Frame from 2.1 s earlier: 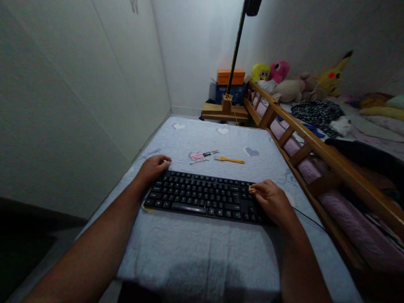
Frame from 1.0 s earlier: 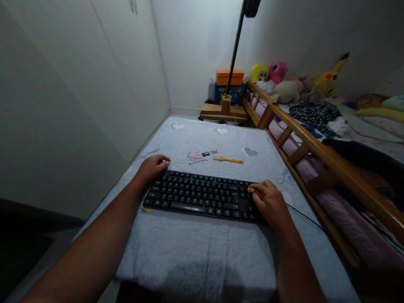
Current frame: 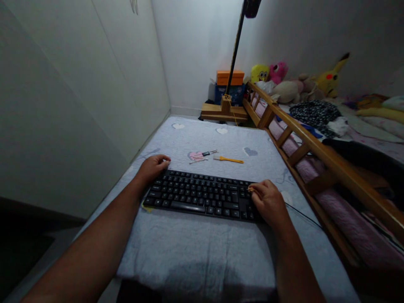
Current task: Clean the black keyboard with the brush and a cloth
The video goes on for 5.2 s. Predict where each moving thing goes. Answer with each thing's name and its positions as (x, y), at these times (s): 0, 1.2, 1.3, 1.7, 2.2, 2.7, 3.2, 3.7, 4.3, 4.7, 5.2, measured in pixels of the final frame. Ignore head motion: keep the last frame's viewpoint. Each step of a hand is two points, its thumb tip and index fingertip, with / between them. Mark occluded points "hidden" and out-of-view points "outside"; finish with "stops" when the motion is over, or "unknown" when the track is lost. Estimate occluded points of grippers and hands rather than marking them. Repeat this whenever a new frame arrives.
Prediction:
small yellow-orange cloth: (251, 189) (251, 195) (252, 194) (257, 194) (255, 190) (255, 196) (249, 187) (249, 196) (244, 188) (243, 191) (244, 197)
right hand: (253, 191)/(248, 189) (253, 197)/(247, 196) (254, 197)/(248, 196) (259, 196)/(254, 196) (255, 191)/(251, 190) (256, 197)/(252, 199) (250, 190)/(245, 188) (252, 197)/(247, 199) (246, 189)/(241, 189) (246, 193)/(240, 193) (247, 198)/(242, 201)

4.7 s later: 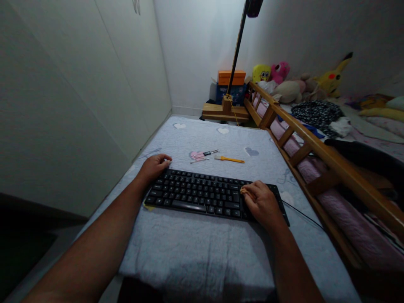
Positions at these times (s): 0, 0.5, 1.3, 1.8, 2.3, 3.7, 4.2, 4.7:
small yellow-orange cloth: (244, 191) (245, 196) (248, 195) (246, 211) (250, 215) (254, 210) (255, 210) (253, 213)
right hand: (246, 193)/(241, 192) (247, 198)/(242, 201) (251, 197)/(246, 197) (249, 213)/(243, 215) (255, 216)/(248, 217) (258, 212)/(251, 212) (258, 211)/(251, 211) (255, 214)/(249, 215)

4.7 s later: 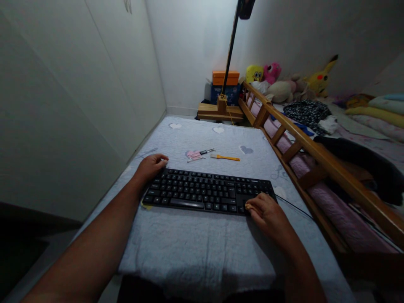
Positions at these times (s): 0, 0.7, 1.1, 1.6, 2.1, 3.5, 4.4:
small yellow-orange cloth: (249, 206) (252, 212) (256, 209) (255, 211) (259, 210) (248, 203) (247, 203)
right hand: (251, 207)/(245, 208) (254, 213)/(248, 216) (259, 211)/(253, 212) (258, 212)/(252, 213) (261, 211)/(256, 212) (251, 204)/(246, 204) (250, 205)/(245, 205)

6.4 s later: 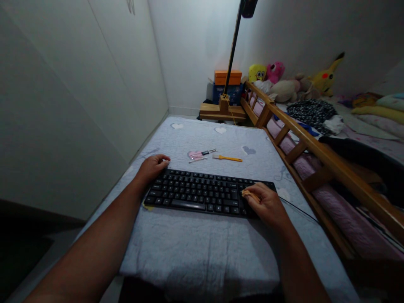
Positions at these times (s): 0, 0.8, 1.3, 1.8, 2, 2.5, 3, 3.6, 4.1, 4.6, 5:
small yellow-orange cloth: (246, 194) (250, 190) (252, 202) (250, 204) (250, 209) (254, 203) (257, 211) (262, 186) (261, 190) (266, 204) (268, 212)
right hand: (247, 195)/(243, 195) (251, 192)/(247, 193) (254, 203)/(249, 205) (252, 205)/(246, 206) (252, 209)/(246, 212) (256, 204)/(251, 204) (260, 213)/(254, 212) (263, 187)/(258, 189) (263, 191)/(258, 192) (267, 203)/(261, 207) (270, 213)/(264, 216)

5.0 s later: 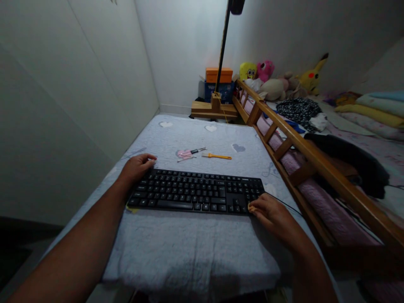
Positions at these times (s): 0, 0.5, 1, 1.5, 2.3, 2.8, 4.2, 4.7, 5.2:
small yellow-orange cloth: (252, 208) (254, 186) (254, 191) (258, 208) (258, 184) (262, 197) (266, 192) (271, 209) (271, 214)
right hand: (253, 209)/(248, 212) (256, 187)/(250, 188) (255, 192)/(251, 193) (259, 209)/(254, 210) (259, 184)/(254, 185) (262, 198)/(258, 199) (267, 192)/(262, 194) (272, 209)/(267, 211) (272, 215)/(266, 217)

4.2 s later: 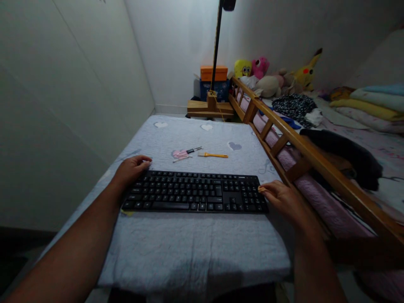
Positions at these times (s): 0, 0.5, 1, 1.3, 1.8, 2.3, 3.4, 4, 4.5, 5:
small yellow-orange cloth: (261, 189) (266, 206) (266, 211) (248, 207) (261, 209) (272, 208) (253, 188) (244, 184) (247, 199) (251, 195)
right hand: (262, 189)/(257, 191) (267, 206)/(262, 208) (267, 212)/(261, 215) (250, 209)/(243, 209) (263, 209)/(257, 209) (273, 210)/(267, 209) (254, 189)/(249, 191) (245, 185)/(240, 186) (249, 199)/(243, 202) (252, 195)/(248, 200)

